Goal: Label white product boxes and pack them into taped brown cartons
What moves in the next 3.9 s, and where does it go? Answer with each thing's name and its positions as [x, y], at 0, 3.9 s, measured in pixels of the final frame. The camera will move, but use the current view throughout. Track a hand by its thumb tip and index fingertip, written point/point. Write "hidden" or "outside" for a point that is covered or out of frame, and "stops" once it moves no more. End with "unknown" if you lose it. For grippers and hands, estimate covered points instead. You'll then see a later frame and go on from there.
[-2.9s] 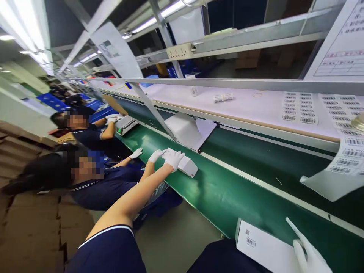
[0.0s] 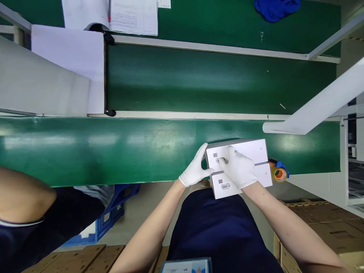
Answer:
white product box: [237, 154] outside
white product box: [241, 181] outside
barcode label: [220, 161] outside
left hand: [213, 170]/[207, 144] outside
right hand: [224, 156]/[229, 152] outside

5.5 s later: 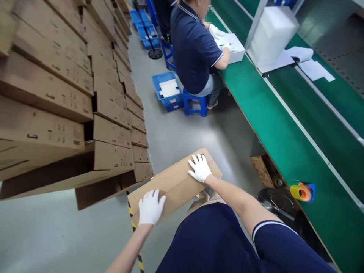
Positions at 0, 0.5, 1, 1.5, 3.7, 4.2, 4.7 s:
brown cardboard carton: [173, 186] [177, 188] [178, 185] [179, 182] [161, 198] stops
blue and orange tape dispenser: [303, 192] [303, 192] [308, 184] [225, 159] [101, 235] stops
left hand: [163, 195]/[159, 194] [173, 198]/[166, 191] unknown
right hand: [189, 170]/[190, 159] [221, 173]/[219, 166] [307, 184]/[308, 185] [227, 165]/[222, 162] [112, 233]/[114, 226] unknown

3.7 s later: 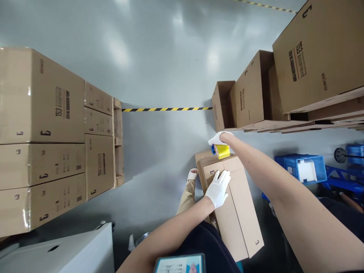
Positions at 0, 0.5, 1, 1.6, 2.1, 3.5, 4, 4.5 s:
brown cardboard carton: [232, 206] [230, 204] [232, 206] [235, 209] [230, 199] [229, 201] [224, 191] [228, 195]
blue and orange tape dispenser: [221, 150] [222, 154] [224, 159] [256, 265] outside hidden outside outside
left hand: [228, 194]/[231, 177] [227, 195]/[230, 178] [227, 196]/[230, 179] [229, 198]/[227, 180] [228, 198]/[226, 181] [234, 158]/[220, 157] [233, 159]/[217, 160] [241, 172]/[224, 168]

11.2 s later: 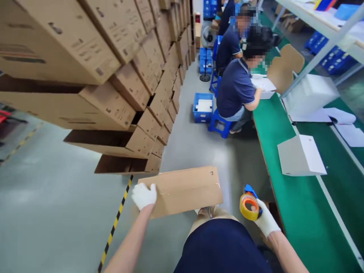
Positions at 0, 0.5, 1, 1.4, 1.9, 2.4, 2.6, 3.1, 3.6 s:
brown cardboard carton: [180, 192] [177, 190] [175, 190] [176, 189] [177, 190] [178, 192] [179, 191] [170, 191] [173, 191]
blue and orange tape dispenser: [250, 204] [225, 166] [220, 163] [217, 161] [229, 229] [223, 231] [188, 213] [174, 161] [172, 190]
left hand: [158, 185]/[153, 187] [210, 196]/[209, 182] [210, 193]/[208, 182] [209, 193]/[207, 182] [209, 195]/[207, 184] [196, 199]/[196, 187] [167, 205]/[168, 191] stops
right hand: [254, 198]/[250, 197] [222, 161]/[223, 162] unknown

